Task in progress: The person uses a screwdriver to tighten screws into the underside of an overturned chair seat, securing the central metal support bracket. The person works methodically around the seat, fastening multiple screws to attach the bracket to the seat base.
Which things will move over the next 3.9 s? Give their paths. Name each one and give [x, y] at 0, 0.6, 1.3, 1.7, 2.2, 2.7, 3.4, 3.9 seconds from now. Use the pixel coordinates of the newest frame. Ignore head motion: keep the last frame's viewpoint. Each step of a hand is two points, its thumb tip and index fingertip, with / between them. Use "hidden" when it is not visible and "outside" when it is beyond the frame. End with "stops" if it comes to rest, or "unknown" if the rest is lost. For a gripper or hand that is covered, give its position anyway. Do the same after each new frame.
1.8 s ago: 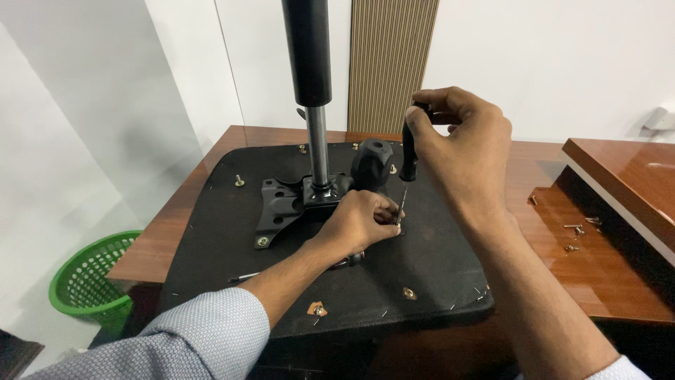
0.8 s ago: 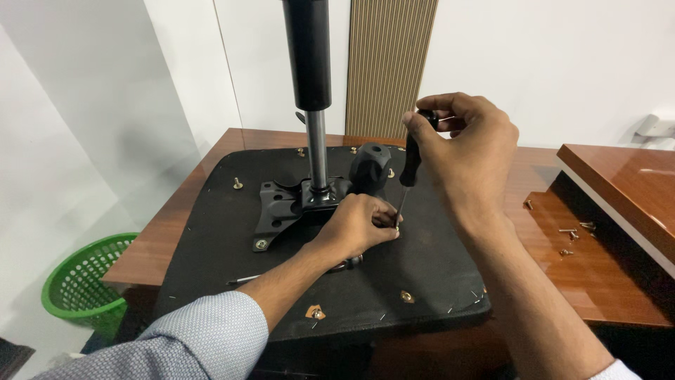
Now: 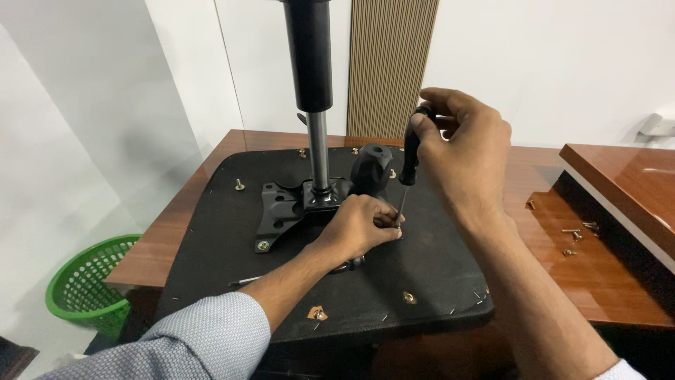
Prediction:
right hand: [420, 117]/[425, 95] [417, 113]/[421, 97] [424, 114]/[421, 102] [412, 117]/[423, 115] [404, 113]/[420, 113] [418, 116]/[422, 110] stops

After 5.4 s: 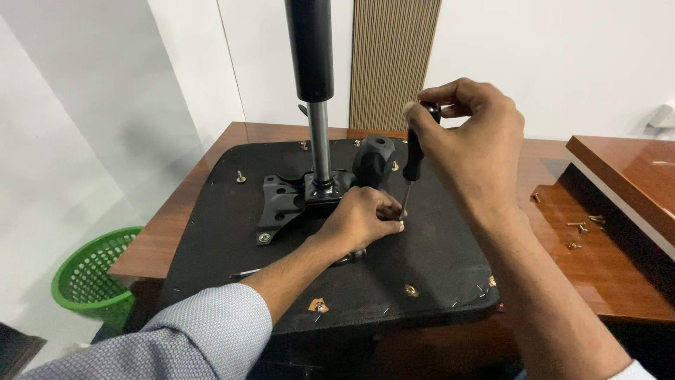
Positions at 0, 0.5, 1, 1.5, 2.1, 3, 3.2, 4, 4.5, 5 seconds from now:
left hand: [401, 227]/[398, 213] [401, 226]/[400, 210] [401, 226]/[400, 215] [408, 223]/[407, 213] [401, 230]/[399, 218] [403, 231]/[395, 224] [399, 229]/[380, 229] [408, 226]/[394, 228] [408, 231]/[398, 224] [407, 230]/[400, 225]
right hand: [416, 107]/[425, 102] [421, 109]/[427, 102] [430, 106]/[432, 95] [431, 104]/[432, 93] [430, 104]/[432, 96] [438, 111]/[439, 102] [438, 113]/[439, 104] [434, 109]/[436, 100] [423, 110]/[424, 99] [427, 107]/[427, 98]

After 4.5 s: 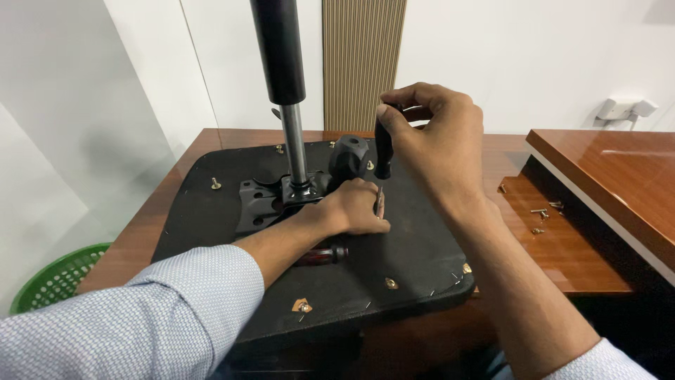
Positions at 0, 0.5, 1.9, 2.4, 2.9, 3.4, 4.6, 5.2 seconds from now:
black-handled screwdriver: [384, 160] [386, 160] [389, 161] [386, 162] [385, 164] [411, 151] [423, 169] [353, 166]
left hand: [382, 227]/[372, 221] [380, 225]/[374, 222] [377, 226]/[377, 219] [378, 224]/[373, 226] [383, 227]/[374, 229] [385, 225]/[381, 224] [389, 230]/[390, 229] [216, 219]/[221, 210]
right hand: [386, 110]/[387, 99] [390, 107]/[390, 98] [383, 110]/[395, 105] [393, 112]/[390, 98] [387, 114]/[389, 98] [430, 95]/[430, 81] [438, 111]/[441, 104] [359, 104]/[364, 95]

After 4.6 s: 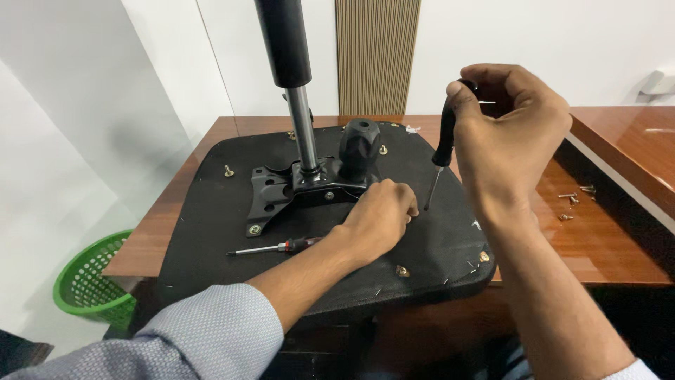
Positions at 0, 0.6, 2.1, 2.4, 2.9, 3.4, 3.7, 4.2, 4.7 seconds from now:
black-handled screwdriver: [444, 146] [368, 144] [218, 166] [210, 162] [196, 172] [206, 165] [208, 165] [204, 165] [202, 166]
brass screw with washer: [254, 229] [254, 229] [241, 228] [241, 222] stops
left hand: [407, 212]/[409, 211] [235, 202]/[239, 193] [239, 219]/[241, 209] [243, 224]/[241, 213] [243, 222]/[238, 213] [244, 223]/[239, 212] stops
right hand: [461, 82]/[464, 75] [374, 77]/[380, 67] [185, 120]/[203, 106] [180, 120]/[192, 96] [172, 136]/[165, 119] [178, 122]/[187, 107] [185, 124]/[192, 110] [192, 117]/[180, 93] [176, 122]/[179, 107]

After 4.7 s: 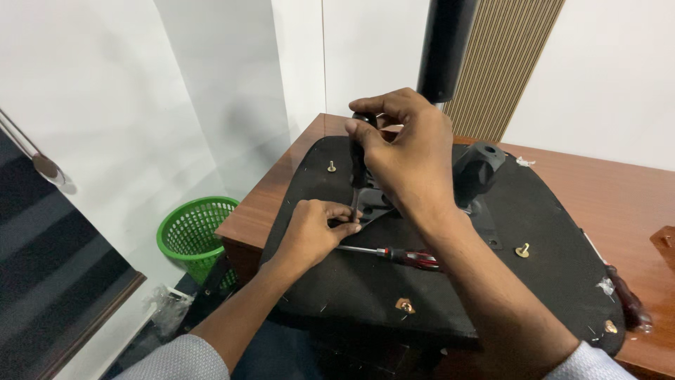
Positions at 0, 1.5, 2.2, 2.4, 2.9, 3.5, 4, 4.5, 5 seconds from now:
left hand: [360, 228]/[358, 215] [357, 229]/[357, 215] [359, 232]/[358, 219] [357, 231]/[359, 219] [360, 228]/[359, 218] [347, 217]/[351, 208] [339, 208]/[348, 220] stops
right hand: [349, 124]/[354, 110] [370, 120]/[366, 108] [363, 121]/[366, 113] [360, 119]/[367, 113] [352, 121]/[359, 114] [356, 120]/[361, 113] [352, 125]/[365, 120] [356, 119]/[360, 107] [373, 122]/[368, 107]

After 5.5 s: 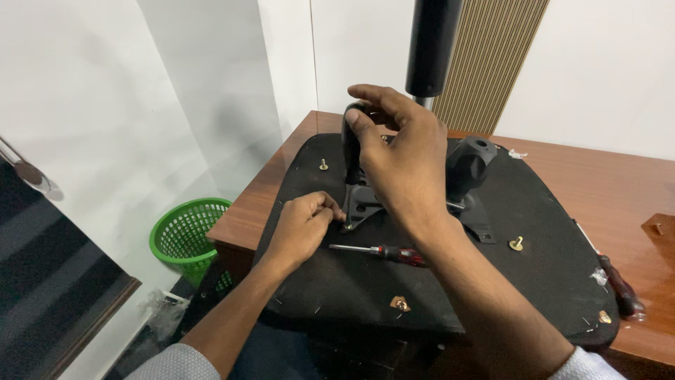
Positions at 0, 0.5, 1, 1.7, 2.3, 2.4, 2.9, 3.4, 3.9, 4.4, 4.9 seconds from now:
left hand: [330, 209]/[340, 214] [333, 215]/[339, 221] [335, 214]/[339, 219] [334, 213]/[340, 217] [336, 213]/[341, 217] [334, 213]/[341, 217] [335, 214]/[340, 218] [323, 210]/[334, 224] [346, 220]/[347, 203] [349, 227]/[352, 212] [352, 228]/[351, 214]
right hand: [354, 115]/[353, 93] [343, 118]/[351, 110] [340, 115]/[360, 109] [351, 116]/[365, 113] [338, 114]/[356, 109] [345, 114]/[362, 112] [341, 114]/[355, 107] [358, 114]/[354, 101] [339, 118]/[360, 111] [340, 111]/[353, 105] [353, 113]/[366, 110]

